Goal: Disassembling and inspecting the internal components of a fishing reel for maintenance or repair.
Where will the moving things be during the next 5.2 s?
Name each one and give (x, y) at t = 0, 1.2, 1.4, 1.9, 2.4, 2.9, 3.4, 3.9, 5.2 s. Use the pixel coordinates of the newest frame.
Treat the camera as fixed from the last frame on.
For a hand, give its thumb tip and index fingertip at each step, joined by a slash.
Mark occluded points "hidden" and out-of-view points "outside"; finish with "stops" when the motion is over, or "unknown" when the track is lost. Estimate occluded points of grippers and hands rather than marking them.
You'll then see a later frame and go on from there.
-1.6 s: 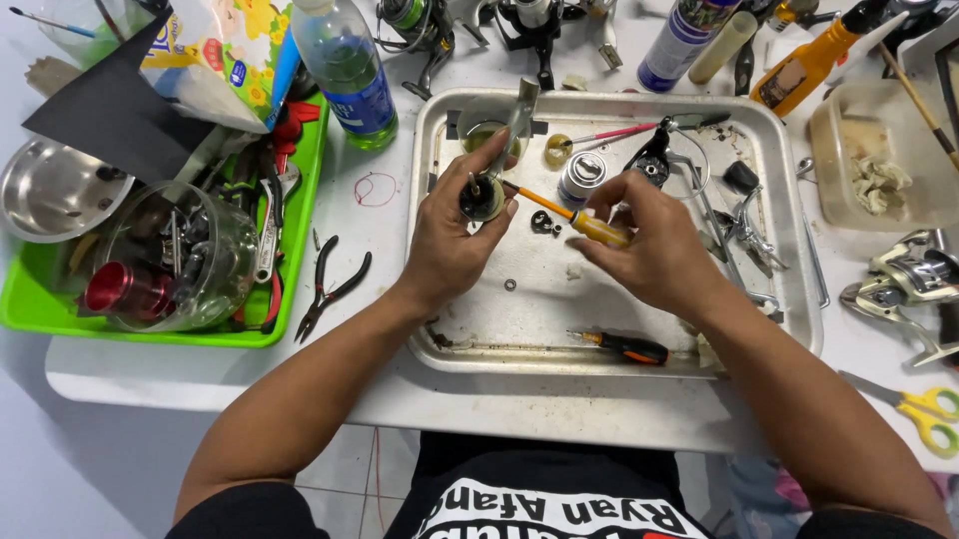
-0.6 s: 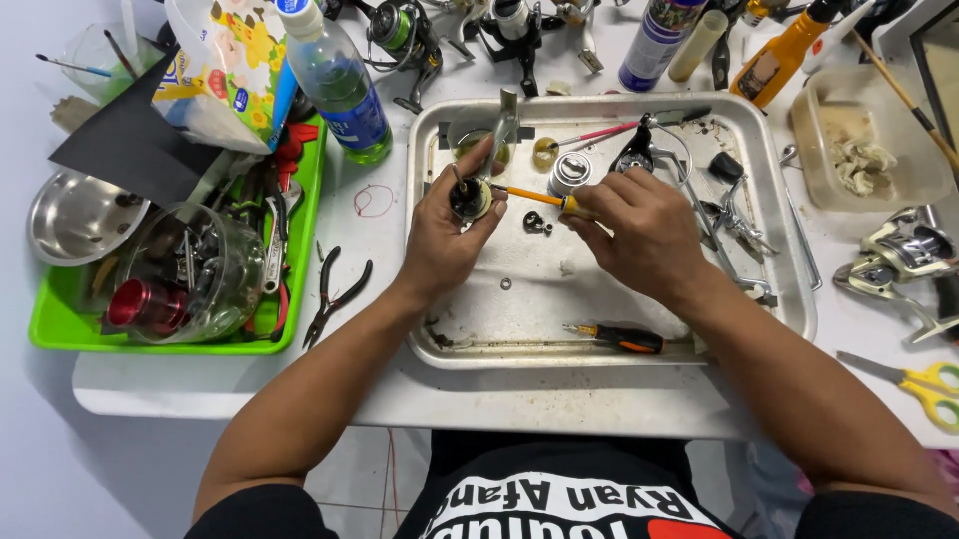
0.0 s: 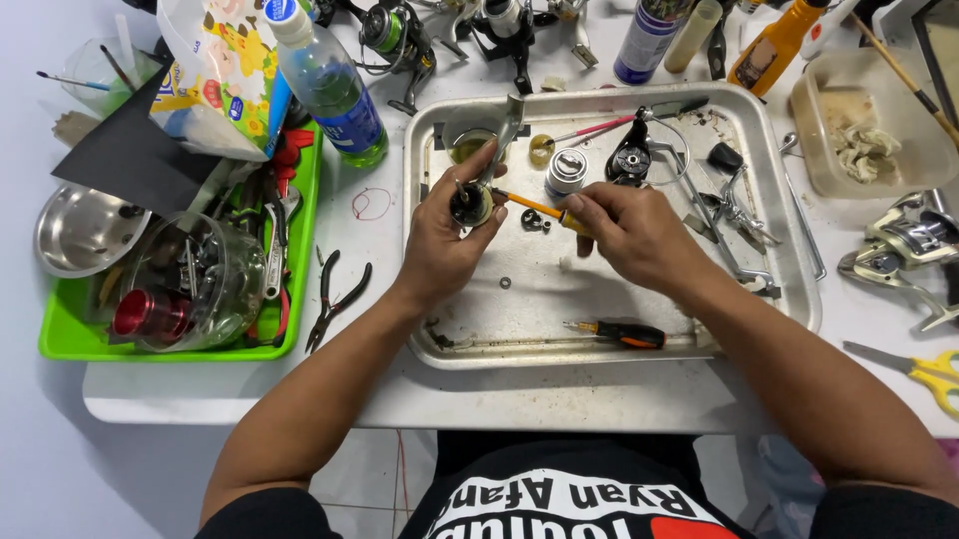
right hand: (572, 199)/(568, 216) (565, 217)/(570, 206) (551, 255)/(563, 197) (558, 254)/(559, 219) (556, 240)/(554, 202) (573, 222)/(556, 217) (555, 226)/(558, 204) (553, 226)/(553, 207) (564, 235)/(559, 230)

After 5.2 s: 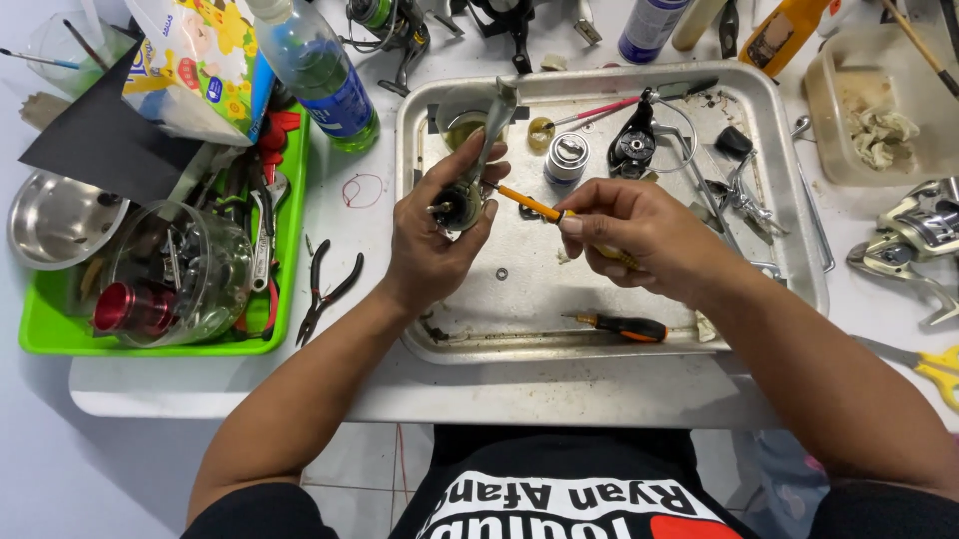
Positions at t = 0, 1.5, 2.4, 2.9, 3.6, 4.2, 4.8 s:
silver fishing reel body with shaft: (463, 192) (457, 175) (468, 172) (468, 174) stops
yellow and white screwdriver with orange shaft: (568, 220) (576, 197) (563, 213) (564, 215) stops
left hand: (495, 205)/(480, 136) (492, 195)/(461, 114) (466, 220)/(485, 132) (479, 222)/(487, 133) (475, 222)/(487, 136) (480, 226)/(490, 142) (481, 223)/(489, 144)
right hand: (565, 224)/(560, 219) (570, 220)/(570, 180) (569, 217)/(557, 208) (570, 220)/(556, 209) (576, 244)/(581, 207) (574, 210)/(581, 223) (572, 235)/(582, 210)

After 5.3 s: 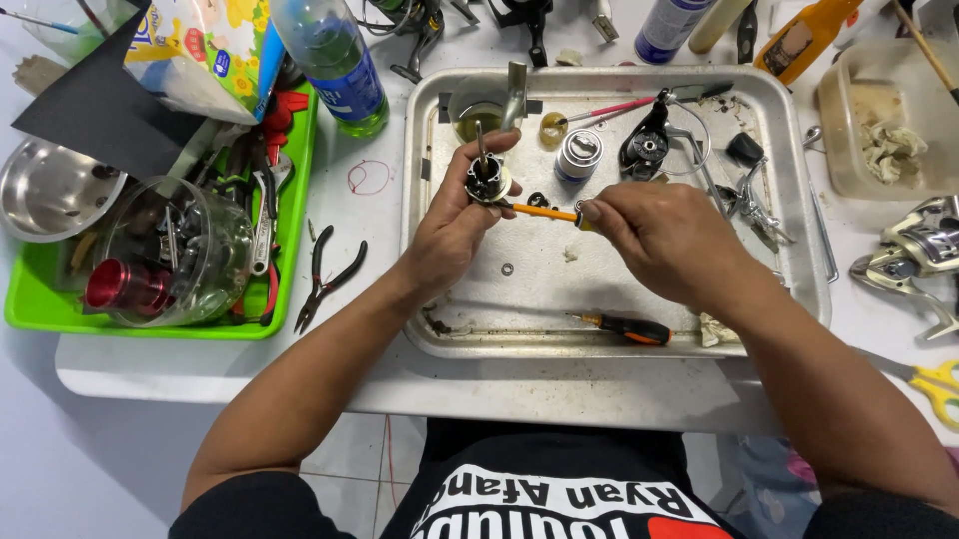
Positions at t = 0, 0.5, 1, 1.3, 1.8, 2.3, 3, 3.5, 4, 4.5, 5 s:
yellow and white screwdriver with orange shaft: (584, 219) (582, 217) (578, 218) (573, 227) (571, 225) (562, 226) (568, 219) (572, 219) (572, 216) (570, 214) (560, 230)
left hand: (495, 218)/(508, 141) (490, 216)/(505, 138) (485, 236)/(502, 139) (489, 245)/(509, 145) (485, 245)/(503, 145) (496, 230)/(499, 141) (487, 234)/(488, 138) (483, 206)/(494, 148) stops
right hand: (587, 206)/(603, 232) (569, 252)/(580, 197) (579, 234)/(586, 212) (561, 259)/(577, 214) (577, 252)/(592, 215) (572, 242)/(578, 212) (568, 225)/(565, 207) (569, 224)/(564, 205) (572, 222)/(564, 207) (568, 222)/(559, 197) (556, 245)/(546, 226)

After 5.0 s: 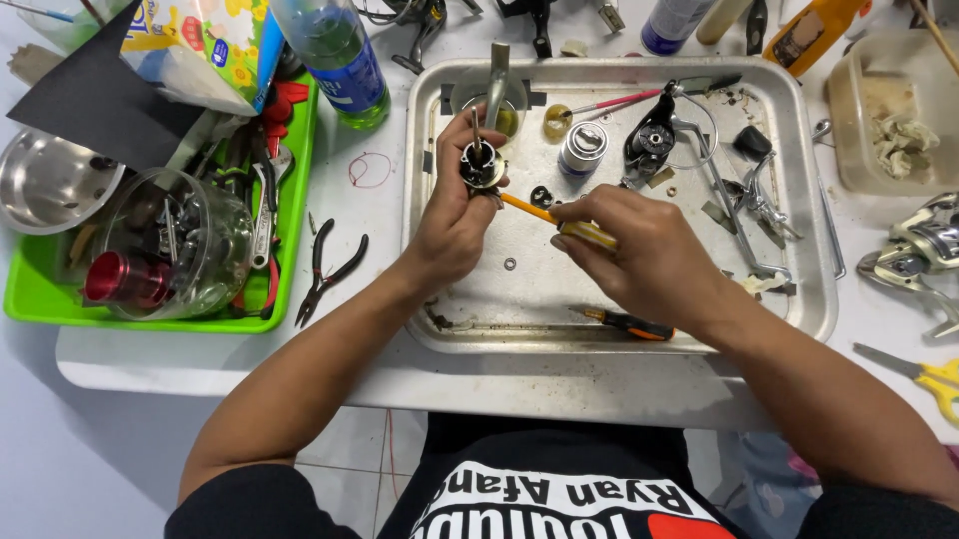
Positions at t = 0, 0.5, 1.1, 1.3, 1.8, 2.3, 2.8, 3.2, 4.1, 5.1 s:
silver fishing reel body with shaft: (482, 159) (478, 155) (482, 173) (473, 168) (482, 186) (488, 188) (487, 179) (500, 192) (516, 207) (503, 196)
yellow and white screwdriver with orange shaft: (565, 223) (582, 225) (568, 247) stops
small metal ring washer: (509, 264) (509, 264) (509, 264) (509, 264) (507, 264) (516, 252) (530, 234) (547, 217) (521, 220) (498, 212)
left hand: (491, 201)/(500, 140) (492, 208)/(499, 142) (515, 192)/(508, 157) (506, 180)/(495, 154) (516, 195)/(504, 177) (522, 203)/(510, 180) (519, 194)/(508, 169) (531, 209)/(522, 185) (525, 231)/(536, 199) (498, 224)/(524, 205)
right hand: (558, 240)/(548, 220) (581, 229)/(569, 220) (588, 221)/(590, 204) (582, 217)/(584, 194) (522, 272)/(525, 248) (513, 266)/(524, 252) (535, 238)/(545, 225) (556, 213)/(570, 207) (532, 219)/(542, 210) (516, 244)/(518, 225)

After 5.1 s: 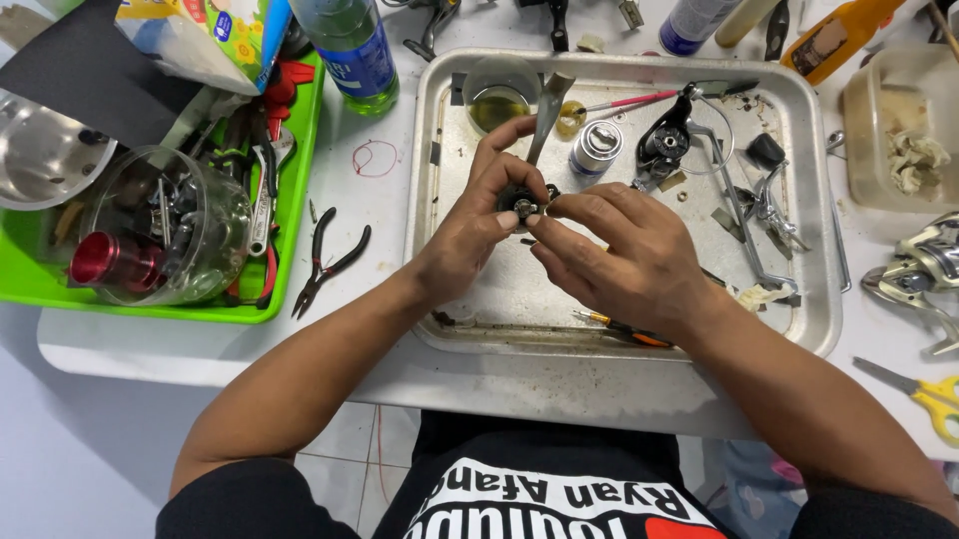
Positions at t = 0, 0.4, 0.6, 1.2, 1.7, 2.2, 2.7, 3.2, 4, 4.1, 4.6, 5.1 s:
silver fishing reel body with shaft: (521, 192) (518, 191) (516, 193) (526, 215) (489, 177) (490, 185) (507, 201) (515, 210) (485, 182) (486, 186) (495, 189) (495, 191)
yellow and white screwdriver with orange shaft: (601, 249) (601, 249) (601, 249) (601, 249) (601, 249) (601, 249) (601, 249) (601, 249) (596, 251) (597, 252) (649, 211) (605, 248)
left hand: (515, 221)/(542, 201) (514, 224)/(539, 205) (508, 231)/(537, 206) (534, 256)/(556, 225) (485, 206)/(505, 191) (484, 216)/(507, 204) (500, 233)/(530, 213) (509, 239)/(536, 225) (474, 210)/(502, 198) (480, 216)/(506, 202) (487, 227)/(510, 174) (490, 222)/(510, 173)
right hand: (531, 242)/(536, 223) (533, 239)/(537, 226) (534, 239)/(534, 228) (546, 242)/(568, 210) (596, 247)/(602, 231) (617, 266)/(626, 236) (559, 252)/(562, 211) (588, 227)/(530, 235) (617, 274)/(620, 245) (620, 272)/(620, 250) (659, 241)/(680, 204) (616, 268)/(618, 249)

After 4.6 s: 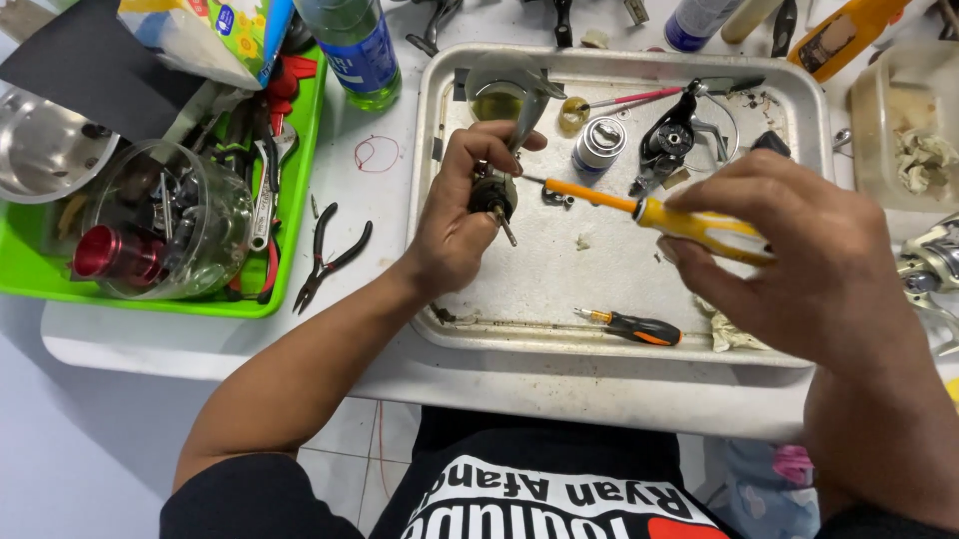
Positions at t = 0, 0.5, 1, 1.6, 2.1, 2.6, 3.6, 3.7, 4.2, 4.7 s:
silver fishing reel body with shaft: (494, 187) (494, 190) (514, 200) (523, 194) (519, 196) (527, 201) (531, 209) (529, 206) (535, 220) (536, 224)
yellow and white screwdriver with orange shaft: (647, 211) (603, 248) (603, 264) (665, 247) (669, 276) (644, 280) (636, 282) (662, 287) (639, 283) (637, 287)
left hand: (486, 225)/(509, 172) (489, 221)/(510, 172) (503, 238)/(531, 179) (512, 231)/(537, 163) (512, 234)/(549, 184) (526, 236)/(557, 192) (523, 252)/(561, 204) (517, 248)/(555, 199) (521, 263)/(559, 213) (521, 266)/(559, 213)
right hand: (659, 241)/(680, 204) (616, 268)/(617, 249) (614, 287)/(604, 258) (687, 284)/(714, 241) (695, 331)/(727, 293) (658, 331)/(716, 292) (652, 323)/(701, 297) (687, 342)/(736, 295) (659, 332)/(714, 299) (655, 327)/(708, 305)

